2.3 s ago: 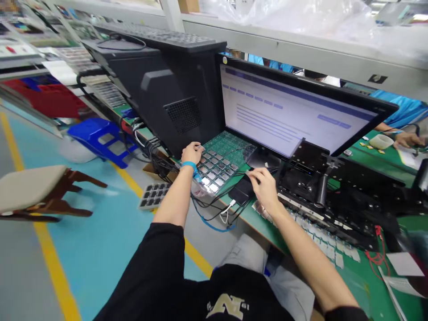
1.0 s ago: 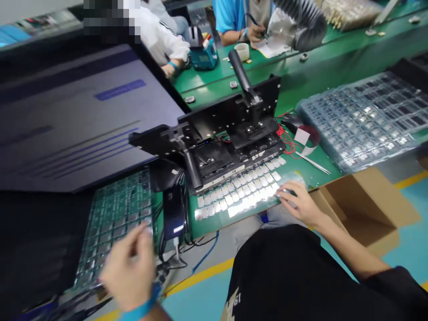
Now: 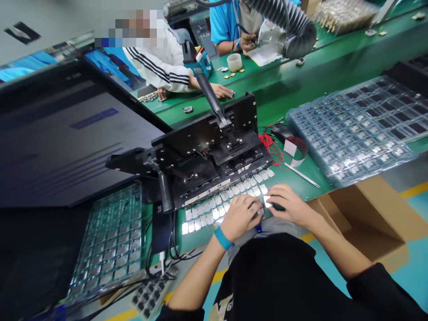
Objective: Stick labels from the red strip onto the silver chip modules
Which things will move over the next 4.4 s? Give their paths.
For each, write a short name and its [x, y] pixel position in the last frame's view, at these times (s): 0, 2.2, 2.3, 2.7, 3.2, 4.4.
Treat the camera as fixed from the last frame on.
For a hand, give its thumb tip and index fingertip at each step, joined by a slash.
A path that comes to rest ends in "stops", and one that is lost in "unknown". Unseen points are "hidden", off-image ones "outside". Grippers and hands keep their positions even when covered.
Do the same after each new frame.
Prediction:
black clamp lever: [209, 93] [209, 93] [209, 93] [226, 114] [247, 145] [247, 139]
black clamp lever: [165, 191] [165, 191] [165, 191] [159, 182] [167, 179] [171, 177]
left hand: [260, 210]/[262, 205] [238, 205]/[247, 197] [222, 228]/[234, 221] [188, 193]/[200, 195] [193, 192]/[204, 196] [189, 194]/[197, 192]

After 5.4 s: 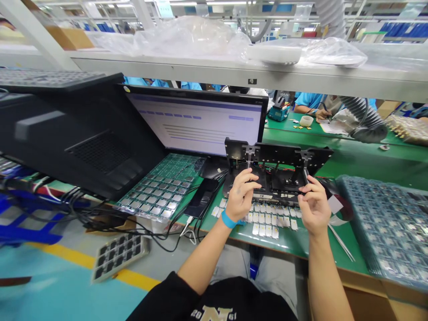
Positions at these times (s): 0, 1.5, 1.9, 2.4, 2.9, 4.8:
black clamp lever: [306, 176] [306, 176] [306, 177] [308, 188] [308, 182] [308, 182]
black clamp lever: [249, 169] [249, 170] [248, 144] [252, 131] stops
left hand: [251, 187]/[260, 187] [253, 184]/[257, 184] [256, 145]/[258, 127] [258, 140]/[255, 123] [237, 181]/[233, 174] [181, 177]/[177, 176]
right hand: [298, 198]/[302, 201] [299, 197]/[302, 201] [298, 197]/[301, 200] [297, 199]/[298, 202] [262, 188]/[260, 184] [188, 175]/[191, 169]

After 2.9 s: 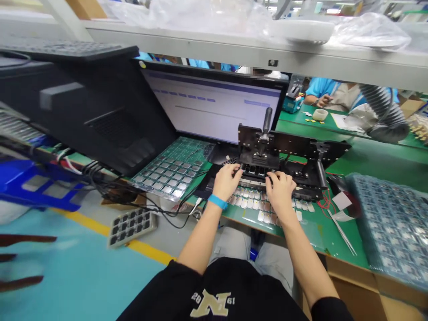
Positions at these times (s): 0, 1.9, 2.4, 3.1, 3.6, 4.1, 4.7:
left hand: [246, 169]/[243, 161] [191, 161]/[187, 160] [190, 160]/[185, 158] [273, 237]/[279, 227] [276, 235]/[280, 230] [275, 234]/[280, 228] [256, 184]/[257, 177]
right hand: [270, 178]/[269, 174] [198, 159]/[201, 154] [231, 234]/[225, 231] [282, 237]/[280, 232] [285, 236]/[282, 232] [284, 236]/[283, 232] [271, 197]/[267, 188]

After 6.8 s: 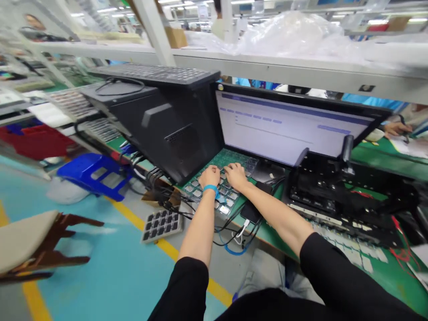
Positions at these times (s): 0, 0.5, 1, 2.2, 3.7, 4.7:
silver chip module: hidden hidden [339, 273] [333, 217] hidden hidden
silver chip module: hidden hidden [315, 263] [309, 205] hidden hidden

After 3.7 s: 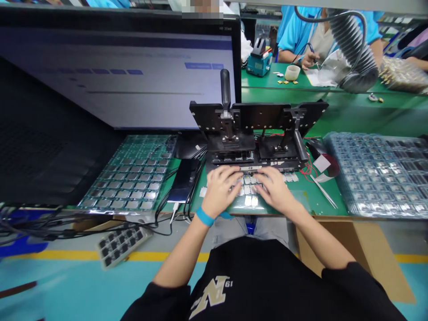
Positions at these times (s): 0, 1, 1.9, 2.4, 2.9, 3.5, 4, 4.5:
black clamp lever: [225, 88] [225, 88] [225, 88] [225, 88] [225, 88] [228, 98] [224, 141] [228, 142]
left hand: [242, 187]/[245, 179] [235, 192]/[236, 183] [219, 159]/[222, 155] [220, 159]/[223, 156] [222, 160]/[220, 152] [209, 156]/[206, 148] [187, 155]/[192, 145] [230, 164]/[235, 160]
right hand: [256, 189]/[253, 181] [246, 185]/[240, 180] [231, 158]/[228, 158] [231, 159]/[229, 159] [239, 125]/[235, 111] [214, 116]/[213, 93] [232, 155]/[212, 151] [293, 148]/[285, 146]

